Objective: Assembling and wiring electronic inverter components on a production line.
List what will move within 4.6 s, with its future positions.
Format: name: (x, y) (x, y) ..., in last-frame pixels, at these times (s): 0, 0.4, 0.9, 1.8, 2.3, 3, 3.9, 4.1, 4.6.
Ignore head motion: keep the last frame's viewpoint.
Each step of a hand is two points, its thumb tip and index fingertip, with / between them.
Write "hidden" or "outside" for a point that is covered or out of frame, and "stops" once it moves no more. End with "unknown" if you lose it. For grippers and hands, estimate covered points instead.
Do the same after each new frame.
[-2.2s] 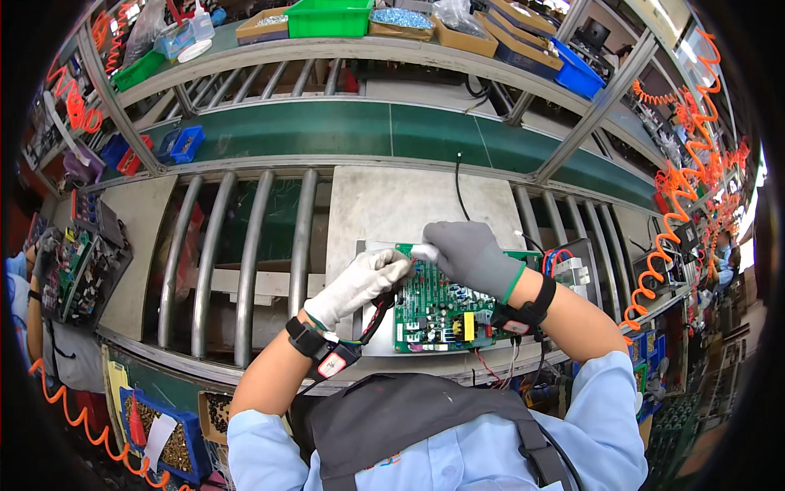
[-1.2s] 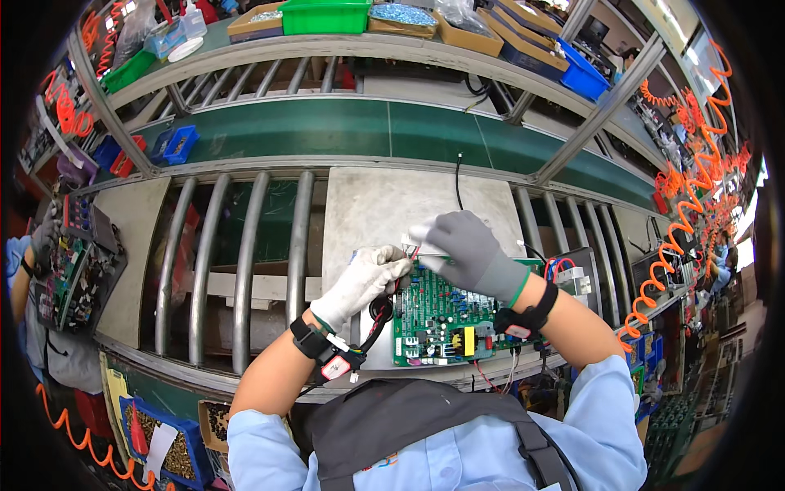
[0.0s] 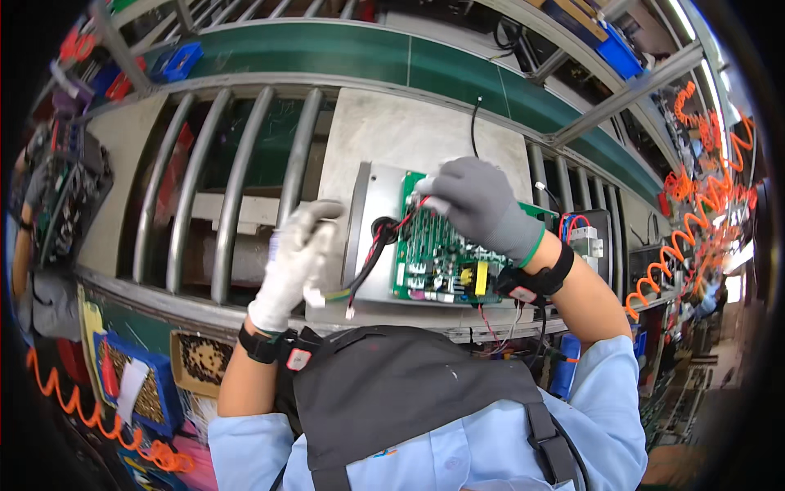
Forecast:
short red-black wire with white plug: (408, 217) (427, 180) (463, 106) (470, 145) (421, 245) (452, 328) (460, 335) (474, 330) (475, 312)
left hand: (339, 235)/(345, 219) (349, 324)/(351, 314) (369, 342)/(364, 333) (428, 325)/(402, 299) (331, 185)/(330, 164) (387, 242)/(392, 259) (422, 288)/(428, 297) (402, 280)/(412, 289) (405, 302)/(422, 316)
right hand: (431, 205)/(423, 190) (446, 166)/(440, 158) (463, 131)/(456, 110) (461, 171)/(455, 158) (443, 230)/(438, 219) (489, 327)/(493, 319) (481, 336)/(498, 336) (492, 331)/(511, 332) (525, 320)/(531, 315)

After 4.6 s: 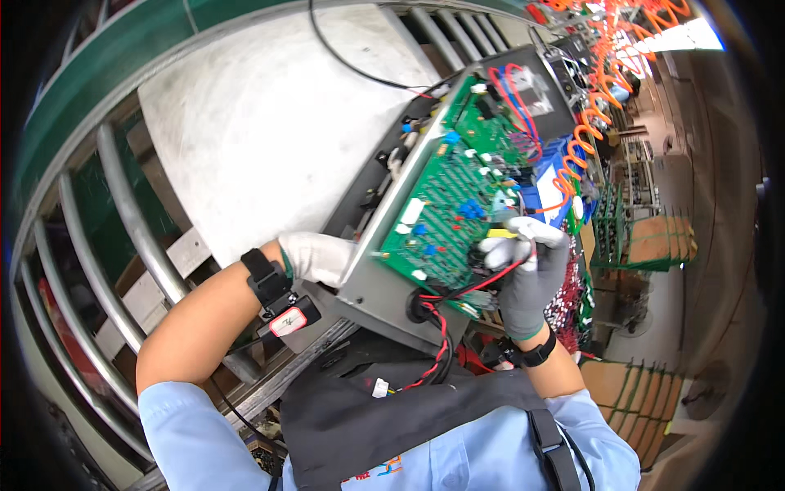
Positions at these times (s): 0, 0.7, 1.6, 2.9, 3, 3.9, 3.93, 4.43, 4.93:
short red-black wire with white plug: (485, 282) (567, 331) (392, 229) (417, 241) (412, 238) (404, 307) stops
twisted red-black wire with white plug: (435, 358) (435, 358) (435, 358) (435, 358) (435, 358) (433, 399) (454, 409) (519, 363) (461, 383)
left hand: (363, 277)/(387, 274) (308, 254)/(291, 228) (365, 236)/(336, 208) (391, 252)/(372, 215) (390, 251)/(369, 215) (411, 399)/(381, 378) (435, 408)/(400, 379) (477, 364)/(471, 351) (482, 364)/(484, 354)
right hand: (530, 242)/(527, 226) (497, 279)/(500, 274) (367, 194)/(359, 177) (384, 203)/(371, 186) (384, 201)/(363, 183) (475, 282)/(446, 267) (473, 284)/(444, 270) (508, 349)/(505, 335) (488, 343)/(475, 358)

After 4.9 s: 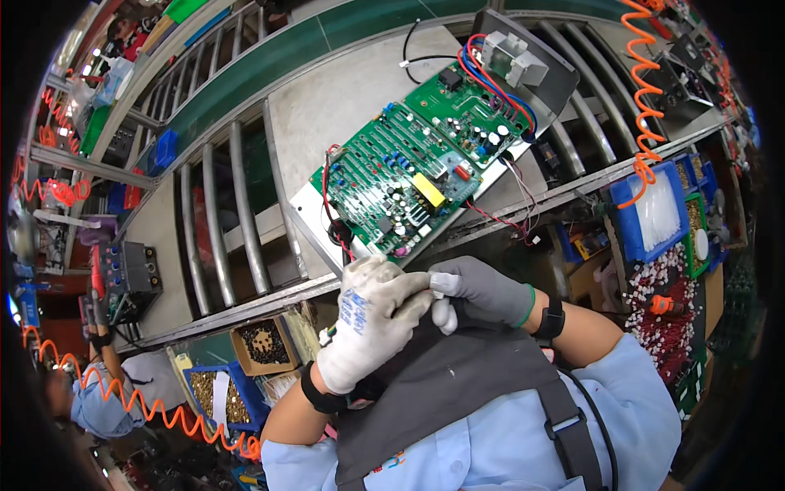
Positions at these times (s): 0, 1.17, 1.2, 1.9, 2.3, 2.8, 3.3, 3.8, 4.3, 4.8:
twisted red-black wire with white plug: (350, 254) (389, 256) stops
black-sleeved multicolor cable with wide connector: (358, 250) (358, 250) (358, 250) (320, 277) (329, 261) (315, 198) (362, 264) (358, 260) (358, 263) (354, 257)
long twisted red-black lead: (494, 217) (479, 201) (478, 202) (497, 211) stops
left hand: (419, 293)/(424, 284) (331, 278)/(324, 247) (308, 293)/(293, 259) (357, 284)/(348, 247) (356, 264)/(352, 238) (290, 208)/(301, 211) (384, 286)/(379, 303) (371, 290)/(362, 298) (373, 305)/(365, 305) (387, 277)/(377, 290)
right hand: (435, 277)/(432, 300) (487, 200)/(473, 211) (486, 209)/(473, 218) (340, 289)/(344, 281) (327, 269)/(344, 260) (421, 213)/(406, 151) (419, 224)/(414, 155) (409, 230)/(408, 163) (413, 233)/(408, 168) (423, 230)/(412, 164)

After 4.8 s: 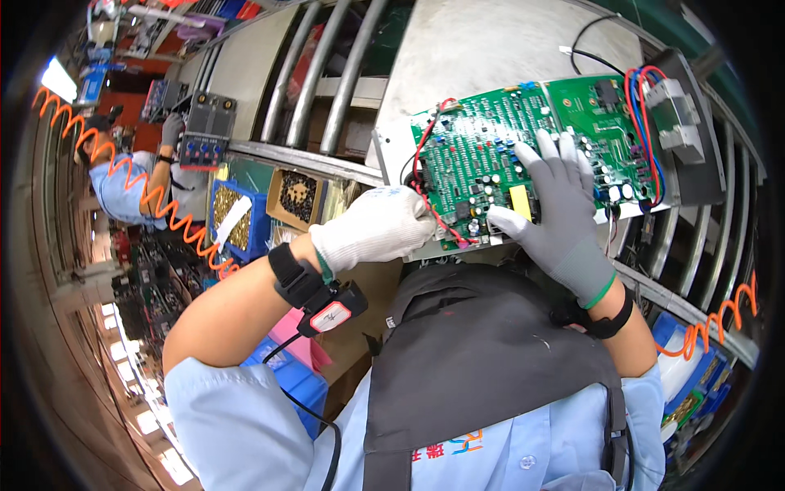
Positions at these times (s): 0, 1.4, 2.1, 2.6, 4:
inverter chassis with green circuit board: (546, 160) (559, 159) (550, 147) (558, 186) (556, 139)
black-sleeved multicolor cable with wide connector: (413, 190) (410, 204) (400, 206) stops
thin black cable with small white plug: (595, 58) (595, 58) (595, 58) (595, 58) (606, 75)
left hand: (432, 224)/(418, 226) (418, 231)/(416, 217) (409, 243)/(403, 215) (374, 140)/(406, 133) (591, 79)/(581, 77)
right hand: (492, 211)/(528, 145) (714, 151)/(698, 130) (714, 150)/(691, 125) (734, 234)/(718, 205) (606, 75)/(614, 88)

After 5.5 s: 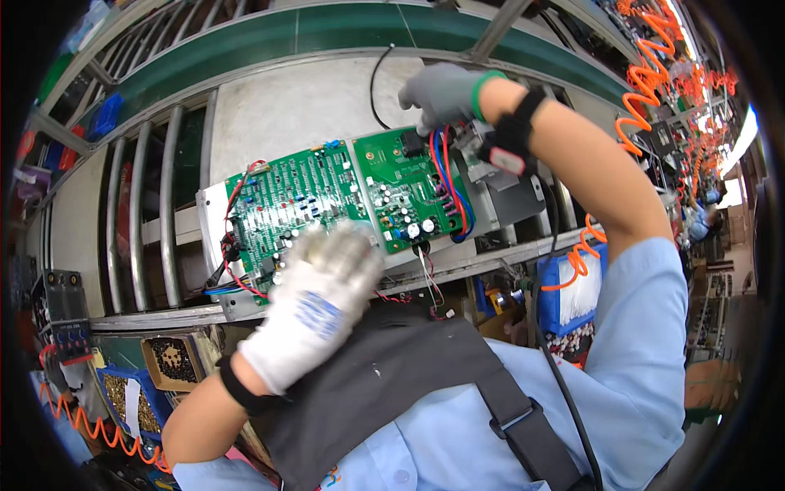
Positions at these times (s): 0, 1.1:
long twisted red-black lead: (391, 298) (386, 213)
left hand: (349, 290)/(363, 256) (385, 222)/(382, 171)
right hand: (421, 132)/(402, 107) (368, 190)/(365, 180)

